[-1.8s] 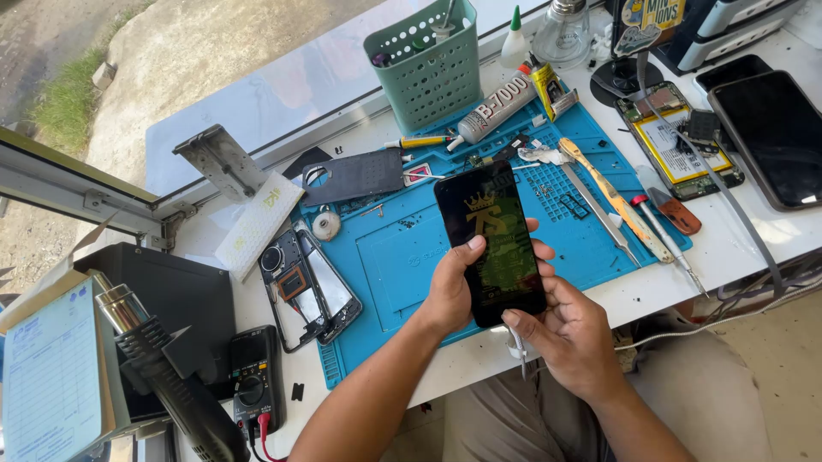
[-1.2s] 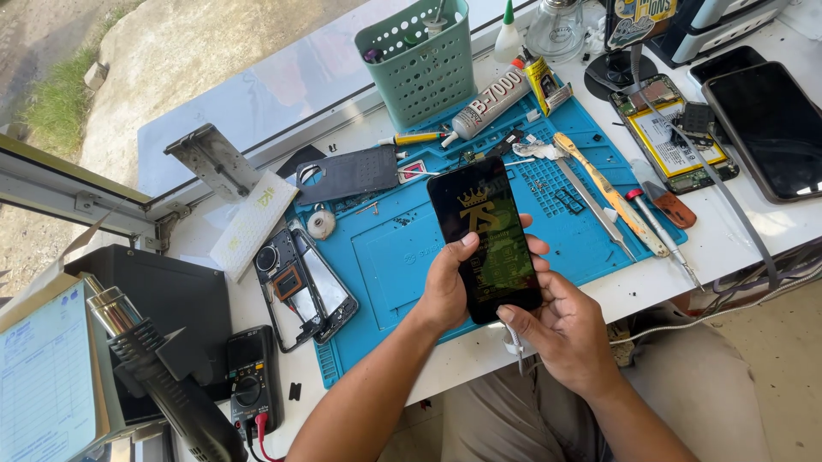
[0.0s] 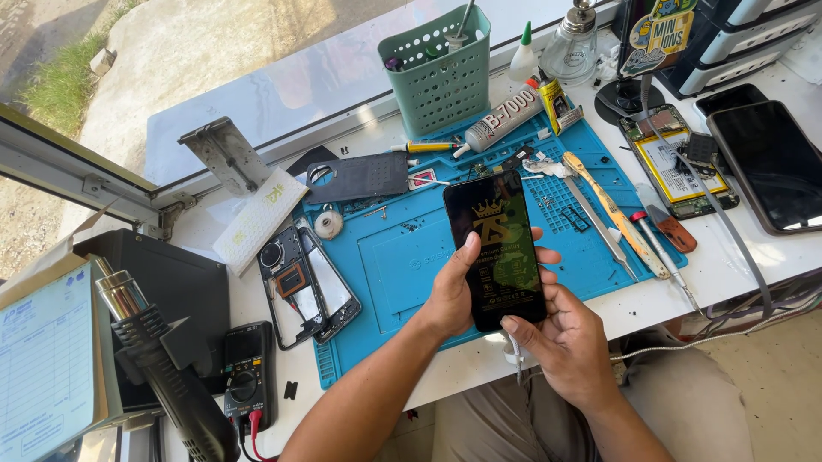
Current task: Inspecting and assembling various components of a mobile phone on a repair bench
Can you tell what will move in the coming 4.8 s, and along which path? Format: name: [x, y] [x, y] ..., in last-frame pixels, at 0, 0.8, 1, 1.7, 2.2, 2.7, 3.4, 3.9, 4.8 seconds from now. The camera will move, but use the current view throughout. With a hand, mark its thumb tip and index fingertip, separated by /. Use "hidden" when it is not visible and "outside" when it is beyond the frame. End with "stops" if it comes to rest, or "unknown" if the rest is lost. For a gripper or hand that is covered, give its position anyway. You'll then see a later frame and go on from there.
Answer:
black smartphone with open back and white cable: [496, 252] [499, 254] [500, 252] [508, 248] [509, 248] [508, 248] [521, 243] [552, 237] [570, 236]
left hand: [475, 236]/[540, 232] [473, 234]/[541, 231] [475, 233]/[540, 227] [488, 235]/[504, 261] [490, 239]/[514, 248] [489, 238]/[512, 255] [489, 231]/[516, 229] [503, 242]/[522, 221] [504, 240]/[520, 223]
right hand: [510, 320]/[515, 283] [515, 318]/[515, 281] [522, 315]/[518, 273] [536, 309]/[536, 275] [540, 307]/[539, 276] [538, 307]/[539, 280] [544, 305]/[548, 265] [575, 299]/[581, 257] [591, 294]/[602, 255]

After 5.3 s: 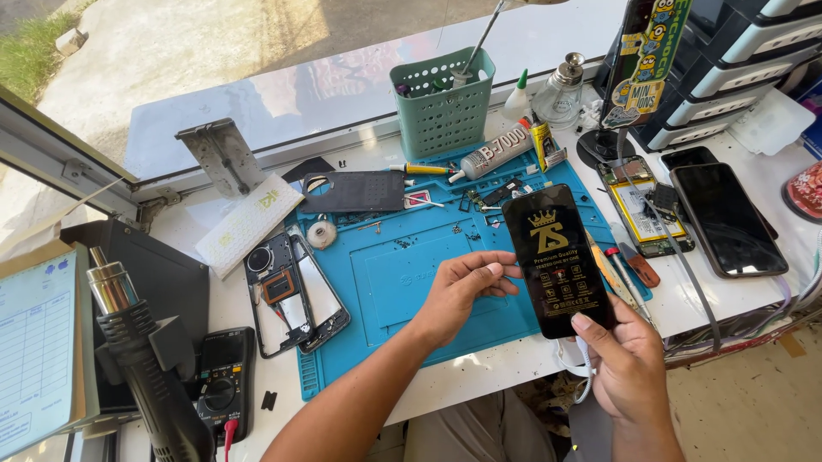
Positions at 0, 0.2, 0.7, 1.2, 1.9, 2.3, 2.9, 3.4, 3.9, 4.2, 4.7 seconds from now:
black smartphone with open back and white cable: [559, 262] [557, 260] [558, 259] [514, 277] [490, 264] [507, 280] [516, 290] [511, 285] stops
left hand: [498, 265]/[517, 259] [499, 266]/[516, 258] [502, 268]/[517, 255] [517, 291]/[521, 253] [498, 288]/[520, 252] [508, 297]/[526, 278] [522, 305]/[538, 301] [532, 280]/[540, 286] [514, 283]/[537, 275] [514, 286]/[538, 276] [522, 289]/[537, 292]
right hand: [576, 319]/[581, 279] [577, 317]/[582, 278] [572, 314]/[584, 279] [514, 323]/[527, 295] [512, 336]/[522, 303] [562, 293]/[557, 266] [537, 269]/[539, 271] [557, 261]/[551, 247] [591, 246]/[596, 228] [577, 252]/[568, 239] [535, 272]/[539, 247]

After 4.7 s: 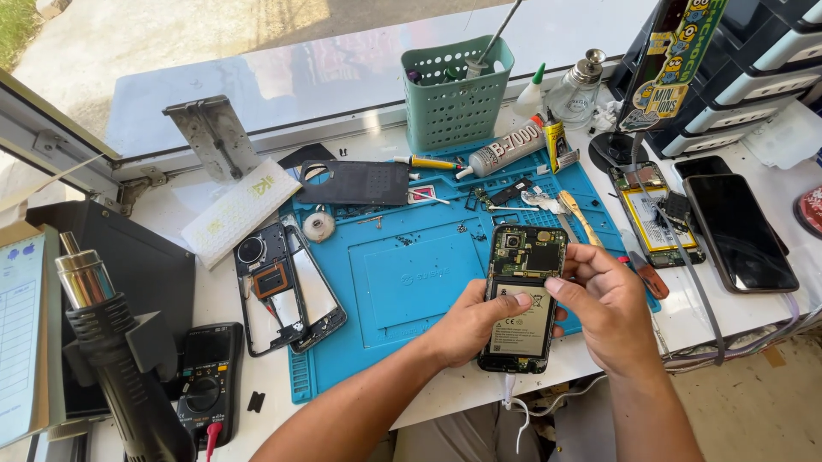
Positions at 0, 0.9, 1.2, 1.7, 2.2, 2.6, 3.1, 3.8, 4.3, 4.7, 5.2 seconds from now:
black smartphone with open back and white cable: [523, 299] [530, 312] [529, 313] [529, 313] [530, 315] [529, 313] [531, 314] [529, 314] [529, 311] [514, 283] [580, 272]
left hand: [541, 300]/[555, 304] [534, 317]/[551, 328] [532, 316]/[548, 331] [532, 314]/[553, 326] [535, 314]/[553, 329] [532, 314]/[544, 330] [533, 316]/[546, 332] [535, 317]/[553, 328] [533, 311]/[555, 318] [524, 291]/[531, 304] [505, 275]/[537, 255]
right hand: [550, 280]/[554, 254] [528, 284]/[537, 251] [523, 285]/[533, 253] [525, 287]/[533, 254] [524, 290]/[535, 257] [524, 288]/[534, 253] [528, 289]/[538, 258] [524, 288]/[534, 255] [551, 286]/[555, 245] [508, 351]/[529, 282] [618, 323]/[588, 275]

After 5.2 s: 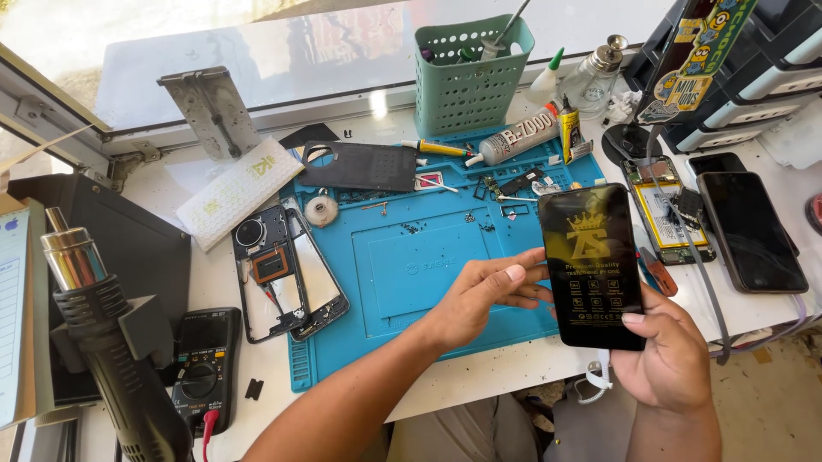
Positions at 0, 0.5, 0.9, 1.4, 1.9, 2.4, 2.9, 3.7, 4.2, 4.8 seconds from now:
black smartphone with open back and white cable: [592, 267] [598, 274] [578, 274] [581, 280] [578, 284] [539, 298] [524, 299] [519, 293] [512, 307] [513, 320]
left hand: [521, 268]/[551, 248] [529, 273]/[562, 265] [528, 274]/[550, 251] [533, 280]/[554, 280] [530, 276]/[546, 263] [521, 261]/[530, 239] [519, 261]/[515, 255] [518, 252]/[511, 236] [520, 255]/[515, 250] [532, 273]/[528, 258]
right hand: [630, 321]/[600, 270] [641, 325]/[605, 282] [608, 327]/[583, 279] [611, 332]/[585, 287] [608, 335]/[585, 289] [564, 345]/[541, 302] [561, 343]/[534, 301] [545, 337]/[521, 297] [539, 337]/[509, 307] [550, 329]/[528, 353]

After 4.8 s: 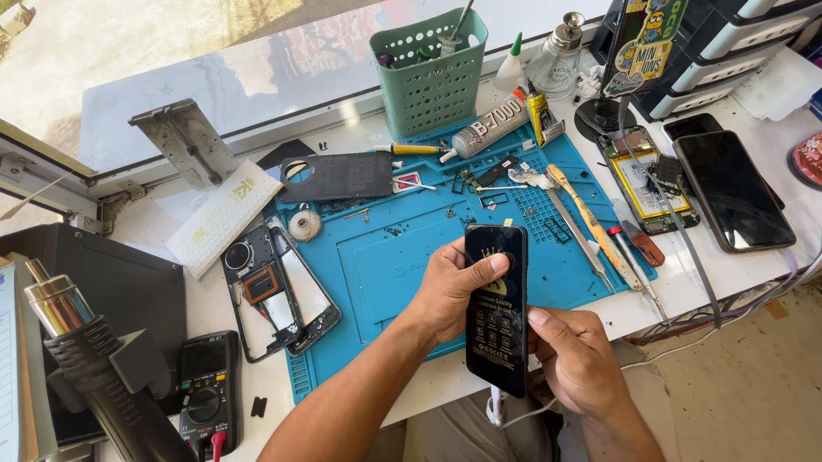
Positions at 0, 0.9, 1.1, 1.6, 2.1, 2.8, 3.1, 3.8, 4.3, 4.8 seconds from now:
black smartphone with open back and white cable: [496, 308] [495, 307] [494, 306] [494, 305] [494, 303] [494, 304] [495, 303] [540, 267] [496, 274] [486, 271]
left hand: [506, 260]/[504, 245] [506, 261]/[503, 245] [505, 260]/[503, 245] [505, 259]/[500, 245] [505, 258]/[497, 246] [505, 258]/[499, 244] [505, 257]/[500, 245] [525, 277]/[518, 228] [517, 276]/[529, 248] [475, 260]/[517, 225]
right hand: [533, 313]/[515, 339] [531, 312]/[508, 329] [531, 307]/[507, 322] [531, 308]/[506, 323] [532, 306]/[505, 316] [532, 305]/[505, 311] [532, 303]/[504, 307] [544, 301]/[539, 264] [488, 337]/[509, 263] [529, 315]/[527, 275]

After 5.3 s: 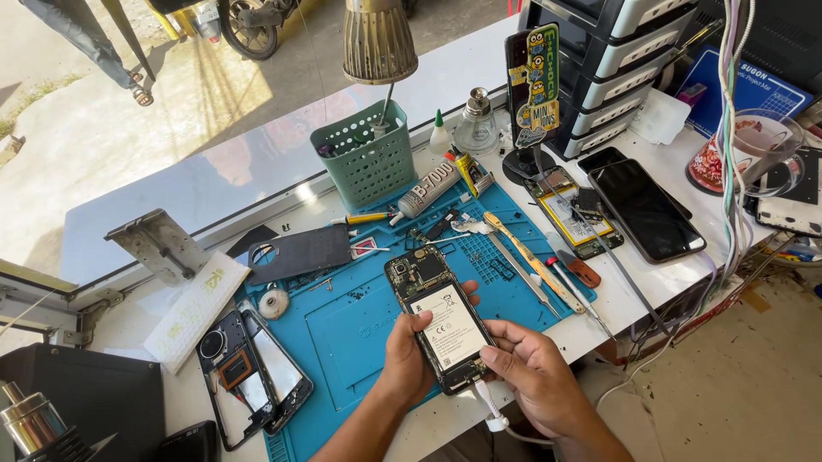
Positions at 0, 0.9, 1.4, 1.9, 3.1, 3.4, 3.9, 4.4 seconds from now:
black smartphone with open back and white cable: [441, 320] [486, 309] [564, 264] [502, 321] [557, 299] [578, 243] [554, 220] [548, 220]
left hand: [427, 311]/[454, 279] [418, 301]/[388, 262] [416, 300]/[388, 261] [426, 304]/[396, 263] [432, 308]/[405, 267] [433, 310]/[409, 267] stops
right hand: [481, 351]/[463, 326] [524, 338]/[517, 307] [606, 314]/[607, 279] [546, 344]/[538, 312] [600, 324]/[591, 295] [617, 255]/[615, 240] [586, 228]/[585, 212] [576, 229]/[583, 212]

